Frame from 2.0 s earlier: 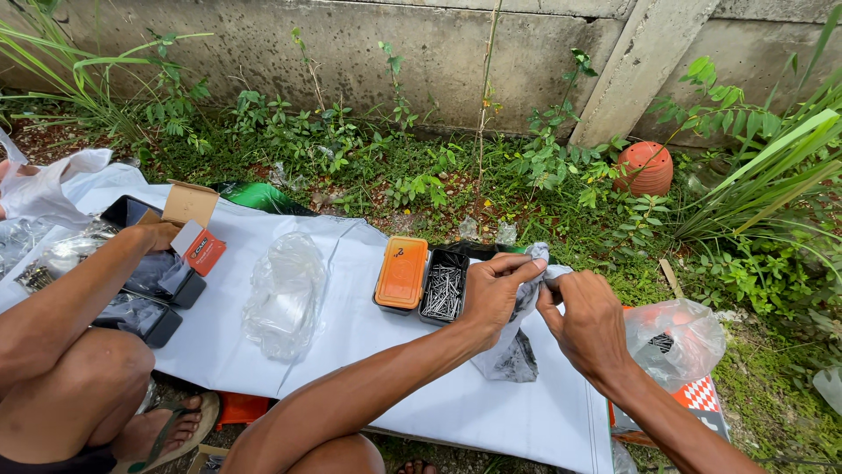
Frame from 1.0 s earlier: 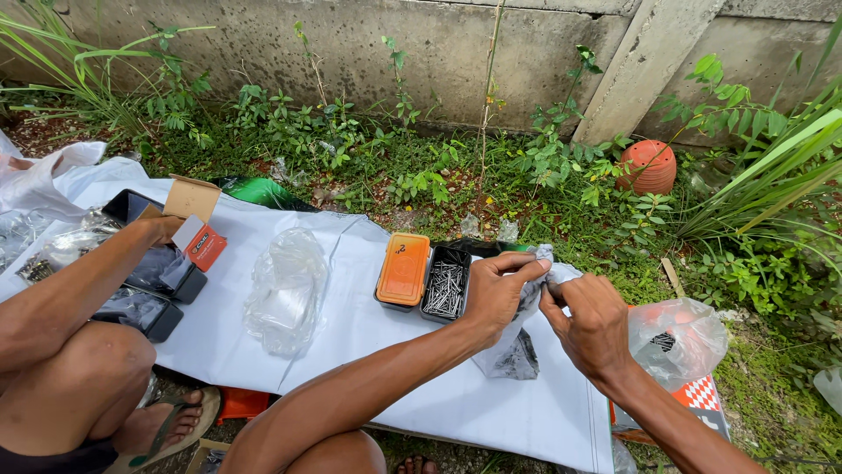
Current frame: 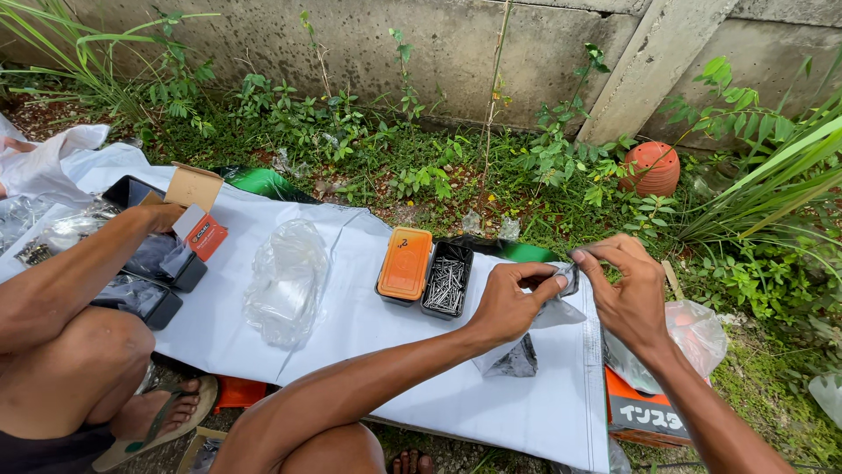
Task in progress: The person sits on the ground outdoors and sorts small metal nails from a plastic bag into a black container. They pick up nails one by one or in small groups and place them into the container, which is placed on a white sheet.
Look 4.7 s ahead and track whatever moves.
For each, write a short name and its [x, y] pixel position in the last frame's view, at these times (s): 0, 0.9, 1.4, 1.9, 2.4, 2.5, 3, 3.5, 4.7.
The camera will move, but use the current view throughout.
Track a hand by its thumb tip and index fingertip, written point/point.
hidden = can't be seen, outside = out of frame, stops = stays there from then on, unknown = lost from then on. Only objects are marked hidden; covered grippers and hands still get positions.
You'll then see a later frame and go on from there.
stained gray cloth: [533, 323] [538, 317] [541, 315] [538, 314] [537, 314] [537, 313] [535, 314] [513, 361] [518, 339]
thin metal nail: [572, 270] [586, 258] [578, 261] [567, 268] [563, 266] [570, 262] [562, 267] [503, 280] hidden
left hand: [566, 278]/[566, 273] [545, 267]/[552, 269] [562, 272]/[562, 268] [557, 270]/[556, 263] [557, 272]/[555, 260] [558, 272]/[556, 258] [554, 272]/[553, 260] [527, 330]/[527, 327] [526, 296]/[530, 287]
right hand: [579, 250]/[574, 256] [601, 246]/[587, 251] [593, 252]/[582, 253] [570, 266]/[560, 256] [569, 266]/[576, 243] [582, 255]/[594, 235] [571, 261]/[582, 251] [510, 273]/[513, 262] [648, 344]/[642, 346]

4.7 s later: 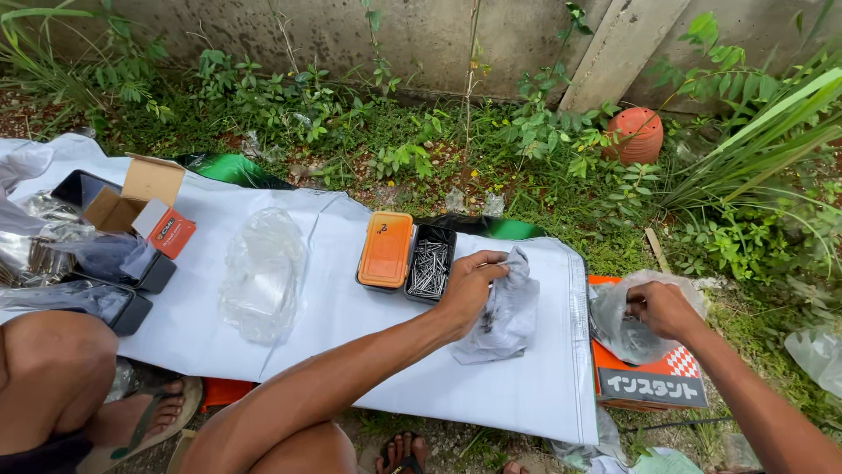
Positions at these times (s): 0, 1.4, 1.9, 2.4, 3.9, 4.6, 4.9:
stained gray cloth: [503, 313] [502, 306] [519, 301] [520, 303] [520, 306] [513, 314] [516, 315]
thin metal nail: hidden [668, 291] [559, 257] [550, 256] [542, 269] [548, 256] [553, 253]
left hand: [509, 270]/[513, 260] [513, 256]/[514, 248] [539, 249]/[536, 241] [544, 247]/[544, 240] [533, 242]/[534, 237] [549, 268]/[544, 253] [553, 266]/[547, 252]
right hand: [630, 307]/[624, 309] [674, 301]/[678, 312] [568, 259]/[571, 236] [553, 266]/[560, 237] [544, 284]/[547, 262] [553, 254]/[553, 242] [560, 247]/[563, 234]

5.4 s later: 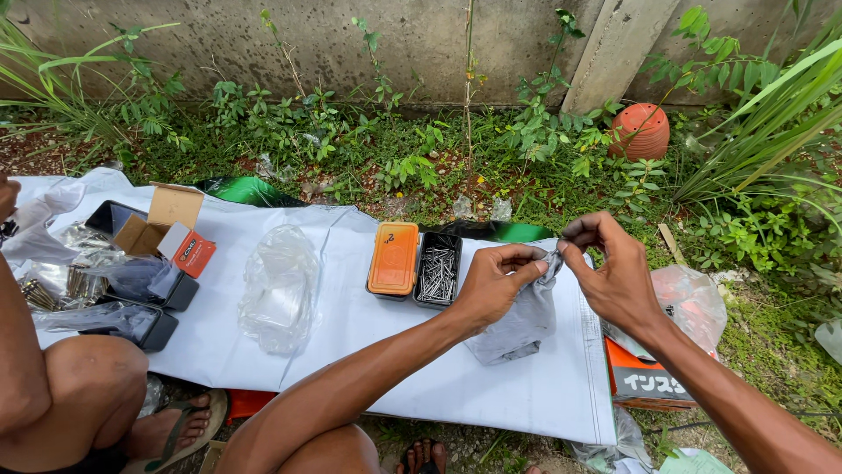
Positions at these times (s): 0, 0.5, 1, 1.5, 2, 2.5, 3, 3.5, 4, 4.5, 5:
thin metal nail: [555, 254] [553, 259] [549, 259] [559, 248] [556, 246] [547, 251] [556, 245] [554, 254] [552, 257] [589, 238] [557, 250]
left hand: [549, 265]/[545, 253] [552, 266]/[548, 255] [551, 264]/[546, 252] [552, 267]/[548, 251] [548, 262]/[544, 245] [547, 259]/[544, 241] [542, 263]/[543, 243] [544, 266]/[546, 245] [548, 265]/[548, 247] [528, 254]/[527, 244] [545, 257]/[542, 247]
right hand: [563, 242]/[566, 232] [560, 252]/[564, 247] [557, 255]/[561, 252] [577, 235]/[588, 235] [572, 235]/[584, 236] [556, 244]/[564, 231] [575, 237]/[585, 218] [564, 248]/[571, 229] [559, 252]/[567, 237] [603, 229]/[608, 219] [569, 241]/[574, 226]

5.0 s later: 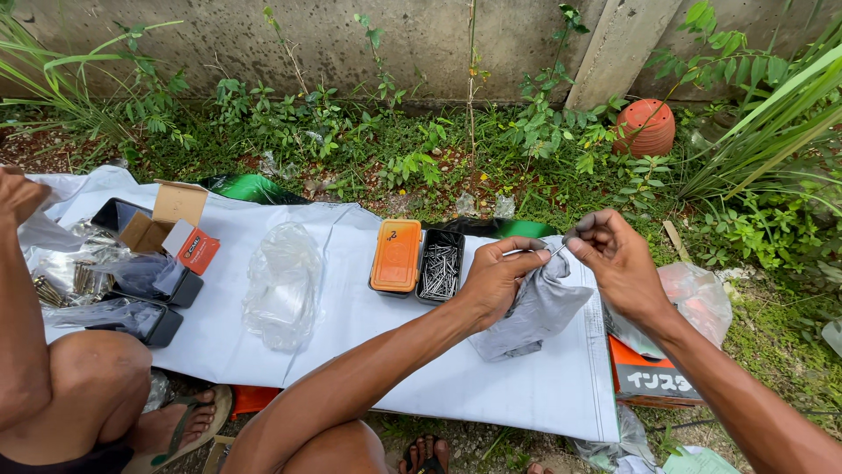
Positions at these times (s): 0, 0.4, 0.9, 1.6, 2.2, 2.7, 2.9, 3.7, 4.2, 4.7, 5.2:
right hand: [572, 240]/[578, 225] [580, 238]/[581, 226] [571, 239]/[581, 228] [554, 255]/[557, 243] [555, 249]/[557, 235] [552, 250]/[556, 238] [562, 242]/[567, 229] stops

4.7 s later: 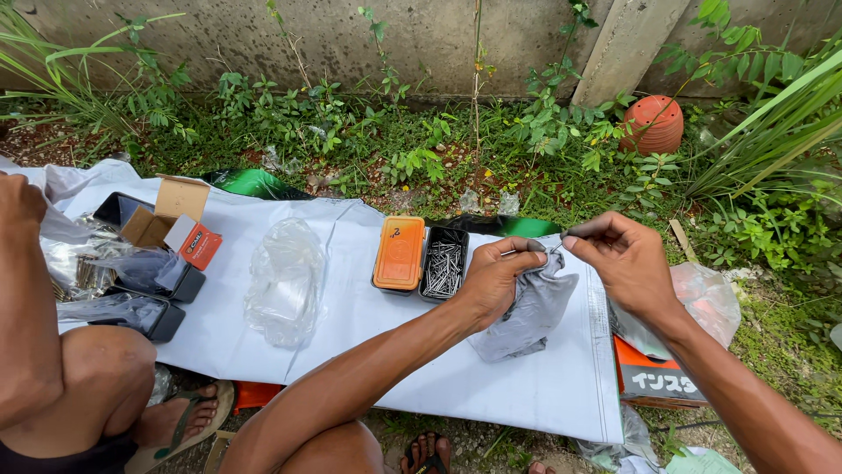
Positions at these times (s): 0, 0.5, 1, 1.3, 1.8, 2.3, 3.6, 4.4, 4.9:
stained gray cloth: [531, 305] [529, 307] [527, 311] [525, 308] [529, 309] [525, 310] [514, 338] [516, 337] [507, 322]
thin metal nail: [556, 248] [560, 245] [562, 240] [548, 258] [550, 255] [546, 261] [531, 260] hidden hidden
left hand: [547, 258]/[544, 246] [550, 260]/[545, 247] [545, 269]/[542, 261] [547, 262]/[542, 249] [545, 267]/[542, 252] [542, 264]/[540, 252] [525, 313]/[515, 292] [523, 292]/[521, 291] [510, 270]/[515, 266]
right hand: [565, 244]/[570, 231] [569, 240]/[575, 226] [574, 238]/[570, 231] [551, 260]/[550, 243] [557, 254]/[559, 239] [551, 262]/[551, 248] [541, 250]/[539, 242] [619, 237]/[641, 251] [654, 299]/[651, 297]

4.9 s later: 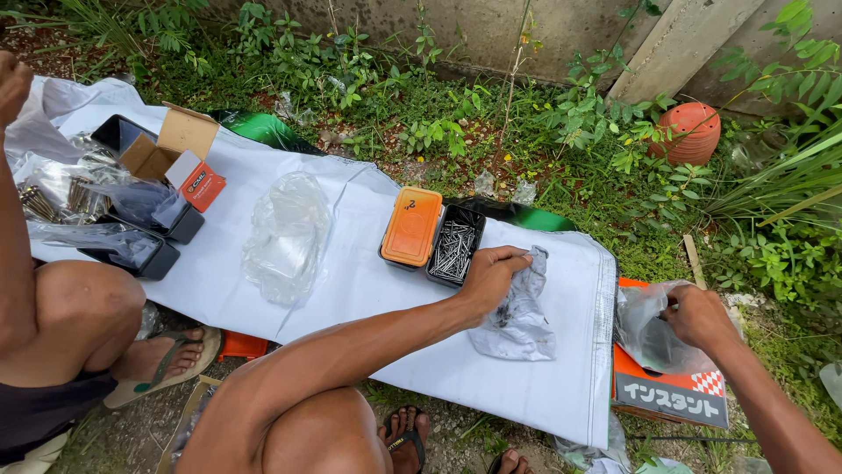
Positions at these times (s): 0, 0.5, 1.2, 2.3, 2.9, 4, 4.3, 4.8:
stained gray cloth: [517, 313] [519, 309] [515, 299] [535, 303] [533, 307] [528, 306] [523, 304] [531, 304]
thin metal nail: hidden hidden hidden [561, 263] [568, 255] [565, 256] [583, 249] [571, 246]
left hand: [529, 260]/[536, 258] [535, 257]/[539, 256] [516, 241]/[515, 248] [550, 242]/[555, 245] [561, 263]/[558, 253] [562, 260]/[558, 247] [545, 247]/[543, 243] [561, 254]/[558, 247]
right hand: [665, 311]/[662, 309] [641, 328]/[652, 328] [672, 316]/[669, 305] [575, 261]/[581, 249] [579, 254]/[582, 249] [574, 254]/[576, 249] [604, 244]/[607, 240] [585, 254]/[601, 237]

